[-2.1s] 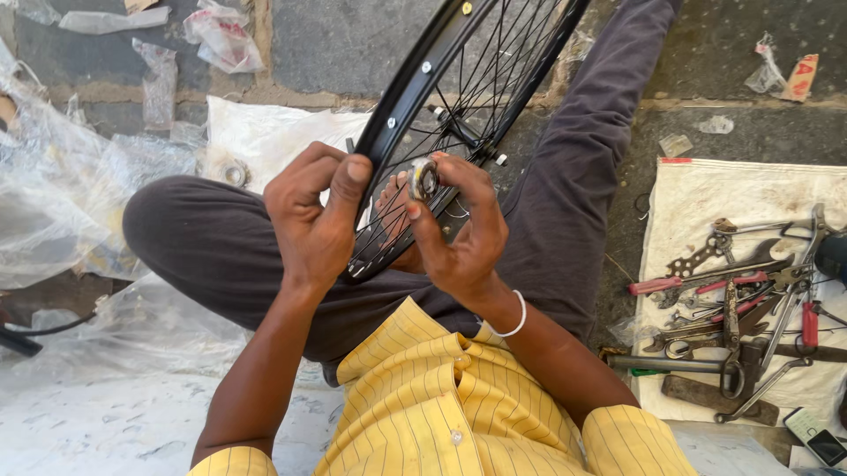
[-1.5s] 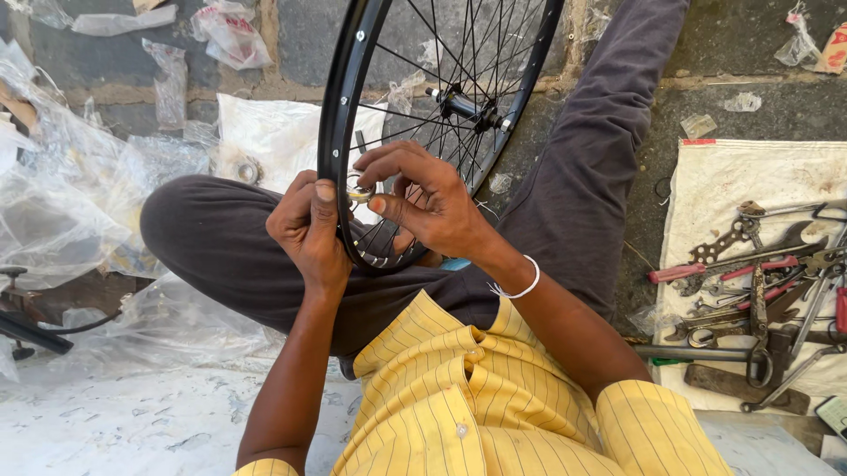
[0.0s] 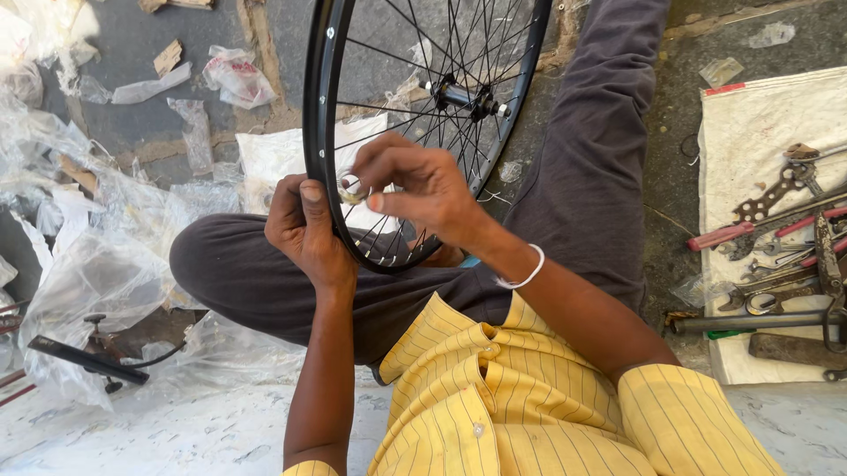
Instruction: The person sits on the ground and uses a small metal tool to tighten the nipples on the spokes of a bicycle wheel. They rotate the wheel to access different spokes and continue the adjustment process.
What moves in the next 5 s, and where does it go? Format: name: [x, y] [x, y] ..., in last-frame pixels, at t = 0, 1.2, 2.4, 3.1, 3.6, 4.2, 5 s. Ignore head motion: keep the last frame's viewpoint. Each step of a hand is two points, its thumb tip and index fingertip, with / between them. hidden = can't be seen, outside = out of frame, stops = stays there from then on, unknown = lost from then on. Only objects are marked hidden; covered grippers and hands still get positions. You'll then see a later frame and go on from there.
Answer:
black spoked bicycle wheel: [458, 95] [455, 93] [471, 100] [472, 109] [452, 113] [457, 108] [453, 103]
round metal spoke key: [351, 188] [345, 183] [352, 176] [365, 185] [406, 175] [358, 202] [365, 196]
left hand: [308, 185]/[329, 190] [302, 188]/[293, 166] [320, 173]/[329, 176] [336, 187]/[347, 174] [324, 178]/[319, 151] [321, 193]/[323, 178] [322, 194]/[341, 197]
right hand: [370, 208]/[360, 188] [346, 210]/[351, 186] [349, 191]/[365, 162] [353, 192]/[368, 166] [397, 193]/[415, 158] [367, 241]/[346, 185] [363, 217]/[368, 174]

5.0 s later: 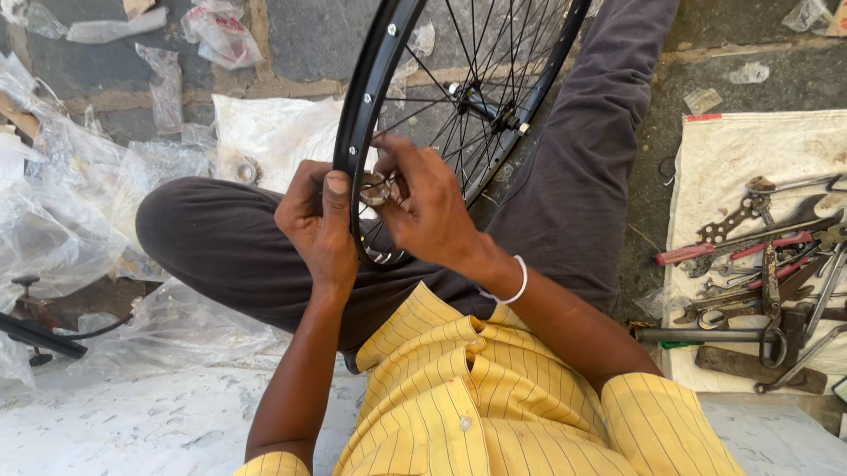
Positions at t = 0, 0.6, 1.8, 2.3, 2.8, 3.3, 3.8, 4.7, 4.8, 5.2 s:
black spoked bicycle wheel: [482, 106] [483, 110] [503, 116] [498, 114] [503, 112] [504, 118] [503, 114] [506, 115] [502, 112] [463, 130]
round metal spoke key: [375, 188] [376, 190] [372, 151] [390, 147] [373, 162] [370, 176] [375, 168] [422, 146] [413, 162] [407, 162]
left hand: [338, 181]/[352, 186] [338, 178]/[348, 181] [346, 162]/[331, 120] [340, 164]/[325, 122] [346, 166]/[332, 126] [346, 169]/[336, 130] [346, 160]/[355, 167] [364, 150]/[366, 178] [355, 158]/[359, 187] [362, 168]/[367, 208]
right hand: [370, 209]/[380, 165] [373, 196]/[368, 148] [362, 166]/[358, 123] [391, 172]/[386, 135] [374, 185]/[376, 140] [369, 208]/[360, 150] [382, 190]/[391, 163] [415, 172]/[435, 139] [403, 181]/[415, 147] [404, 183]/[409, 156]

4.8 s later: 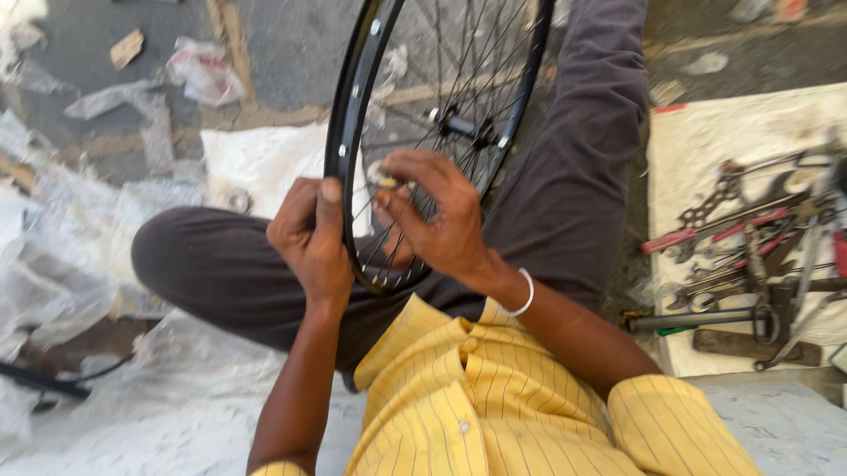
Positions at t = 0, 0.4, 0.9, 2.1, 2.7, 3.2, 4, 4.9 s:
black spoked bicycle wheel: [462, 126] [429, 144] [427, 141] [412, 102] [426, 109] [430, 114] [449, 101] [456, 102]
round metal spoke key: [386, 177] [382, 178] [383, 175] [326, 181] [331, 181] [327, 180] [354, 185] [344, 195]
left hand: [332, 176]/[339, 204] [340, 186]/[348, 223] [314, 203]/[336, 220] [287, 182]/[311, 183] [288, 181]/[309, 181] [286, 175]/[304, 172] [308, 198]/[324, 202] [306, 204]/[327, 211]
right hand: [379, 195]/[387, 163] [381, 198]/[383, 173] [385, 188]/[390, 170] [325, 179]/[318, 141] [345, 178]/[345, 167] [327, 206]/[316, 160] [366, 207]/[358, 172] [351, 221]/[338, 179]

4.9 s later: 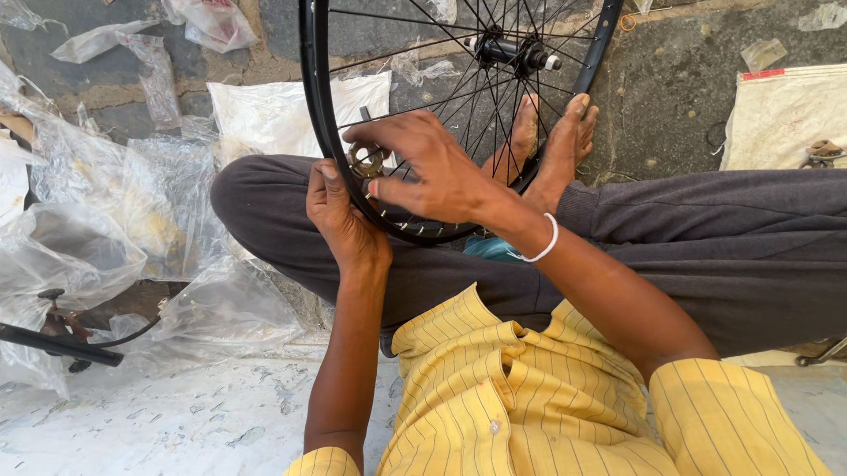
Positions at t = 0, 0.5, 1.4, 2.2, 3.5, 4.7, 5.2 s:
black spoked bicycle wheel: [503, 50] [504, 53] [504, 54] [485, 54] [472, 50] [480, 52] [489, 56]
round metal spoke key: [367, 159] [363, 157] [366, 158] [426, 119] [384, 158] [362, 119] [348, 131]
left hand: [323, 167]/[345, 174] [325, 166]/[342, 166] [330, 165]/[345, 163] [320, 135]/[361, 155] [343, 155]/[364, 154] [307, 126]/[325, 131] [306, 137]/[330, 136]
right hand: [376, 190]/[359, 139] [373, 168]/[373, 138] [374, 177]/[357, 133] [413, 145]/[433, 107] [378, 166]/[389, 133] [363, 142]/[373, 111] [358, 148]/[357, 119]

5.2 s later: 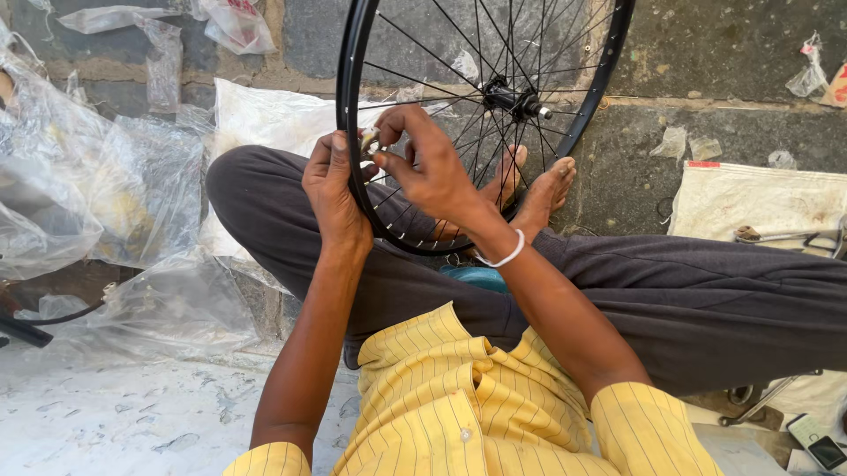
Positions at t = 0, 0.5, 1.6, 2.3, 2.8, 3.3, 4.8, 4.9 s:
black spoked bicycle wheel: [507, 99] [505, 102] [509, 93] [505, 90] [517, 90] [521, 89] [522, 98] [518, 98]
round metal spoke key: [371, 140] [370, 151] [427, 134] [408, 172] [436, 165] [428, 149] [397, 169] [394, 168]
left hand: [334, 138]/[353, 142] [336, 143]/[357, 146] [363, 146]/[387, 158] [357, 153]/[385, 166] [377, 164]/[391, 170] [373, 165]/[385, 167] [364, 162]/[380, 166] [359, 164]/[375, 169]
right hand: [376, 157]/[380, 131] [383, 183]/[369, 132] [418, 155]/[429, 119] [419, 163]/[426, 158] [439, 179]/[455, 161] [413, 166]/[435, 133] [400, 186]/[396, 144] [414, 193]/[408, 178]

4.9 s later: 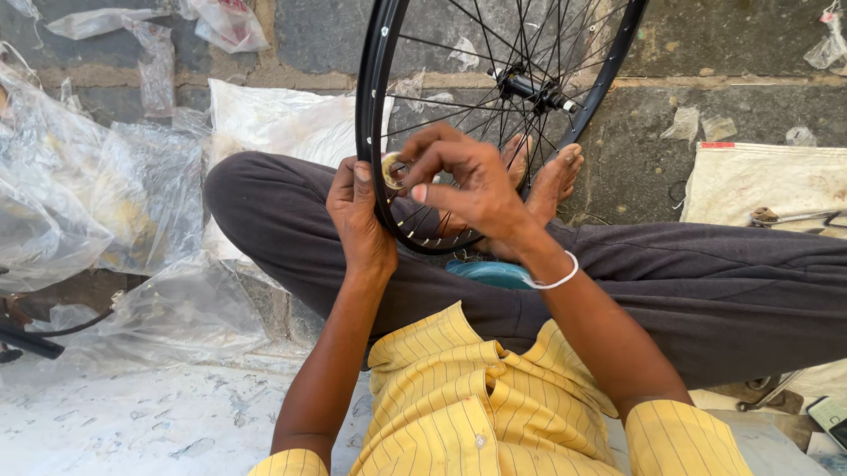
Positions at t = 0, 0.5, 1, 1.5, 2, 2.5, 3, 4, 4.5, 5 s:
round metal spoke key: [394, 171] [401, 170] [418, 147] [393, 160] [394, 165] [387, 155] [394, 152] [393, 171] stops
left hand: [357, 167]/[375, 171] [366, 169]/[380, 168] [354, 152]/[371, 165] [350, 162]/[369, 168] [354, 159]/[368, 156] [352, 159]/[367, 147] [358, 161]/[369, 154] [354, 167]/[370, 169] stops
right hand: [417, 196]/[410, 180] [417, 173]/[399, 137] [411, 175]/[429, 136] [407, 178]/[404, 158] [398, 163]/[403, 139] [399, 188]/[399, 143] [404, 187]/[401, 143] [406, 189]/[410, 157] [398, 177]/[399, 129] [396, 189]/[394, 139]

